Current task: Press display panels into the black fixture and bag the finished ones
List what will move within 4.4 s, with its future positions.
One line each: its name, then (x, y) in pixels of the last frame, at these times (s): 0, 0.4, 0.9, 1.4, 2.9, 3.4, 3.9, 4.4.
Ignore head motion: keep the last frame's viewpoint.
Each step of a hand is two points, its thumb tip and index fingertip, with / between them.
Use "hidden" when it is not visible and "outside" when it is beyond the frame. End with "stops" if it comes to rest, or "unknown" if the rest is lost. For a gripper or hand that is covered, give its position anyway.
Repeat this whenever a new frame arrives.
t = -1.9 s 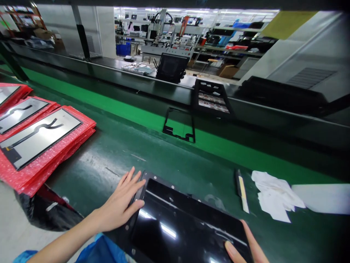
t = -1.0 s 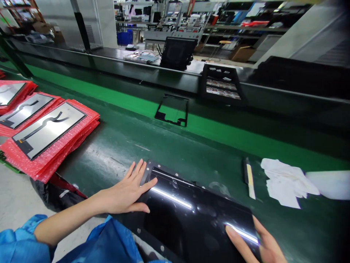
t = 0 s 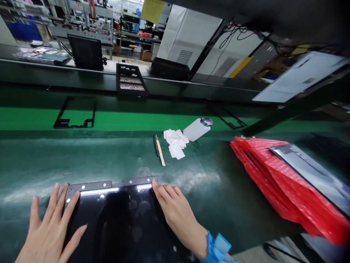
glossy black display panel: (118, 226) (118, 234) (117, 240) (115, 223) (112, 240) (115, 244) (117, 247) (118, 247)
left hand: (80, 220)/(78, 190) (83, 225)/(78, 193) (79, 224)/(76, 194) (77, 222)/(78, 194) outside/(71, 226) outside/(57, 236) outside/(52, 238) outside/(58, 240)
right hand: (166, 199)/(149, 182) (159, 199)/(145, 187) (179, 223)/(167, 206) (161, 198)/(150, 183) (168, 213)/(163, 192) (129, 200)/(113, 189) (123, 191)/(114, 187) (118, 202)/(123, 186)

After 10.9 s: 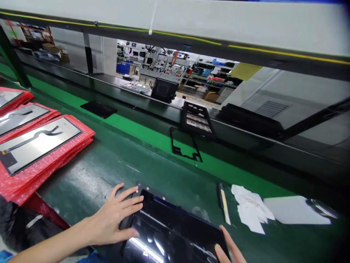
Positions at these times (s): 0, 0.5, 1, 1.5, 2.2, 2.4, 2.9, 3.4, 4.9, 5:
glossy black display panel: (175, 234) (176, 250) (177, 250) (169, 253) (167, 237) (166, 249) (164, 248) (162, 250) (171, 241) (168, 245)
left hand: (135, 231)/(144, 204) (131, 212)/(144, 200) (132, 245)/(146, 205) (128, 238)/(145, 206) (131, 229)/(144, 205) (133, 228)/(144, 207) (134, 227)/(142, 204) (132, 221)/(143, 204) (141, 215)/(150, 191) (142, 215)/(149, 191)

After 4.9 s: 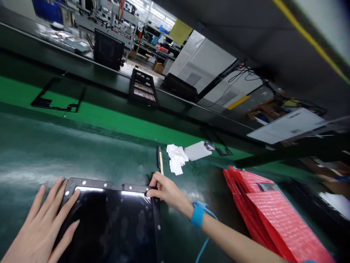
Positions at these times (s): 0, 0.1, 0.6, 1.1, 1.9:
glossy black display panel: (109, 228) (107, 234) (111, 235) (110, 240) (107, 247)
left hand: (74, 219)/(80, 189) (75, 220)/(79, 189) (72, 216)/(77, 192) (61, 239)/(71, 203) (56, 261)/(64, 223)
right hand: (146, 193)/(152, 188) (148, 187)/(153, 189) (149, 193)/(151, 187) (153, 212)/(155, 191) (139, 222)/(137, 195)

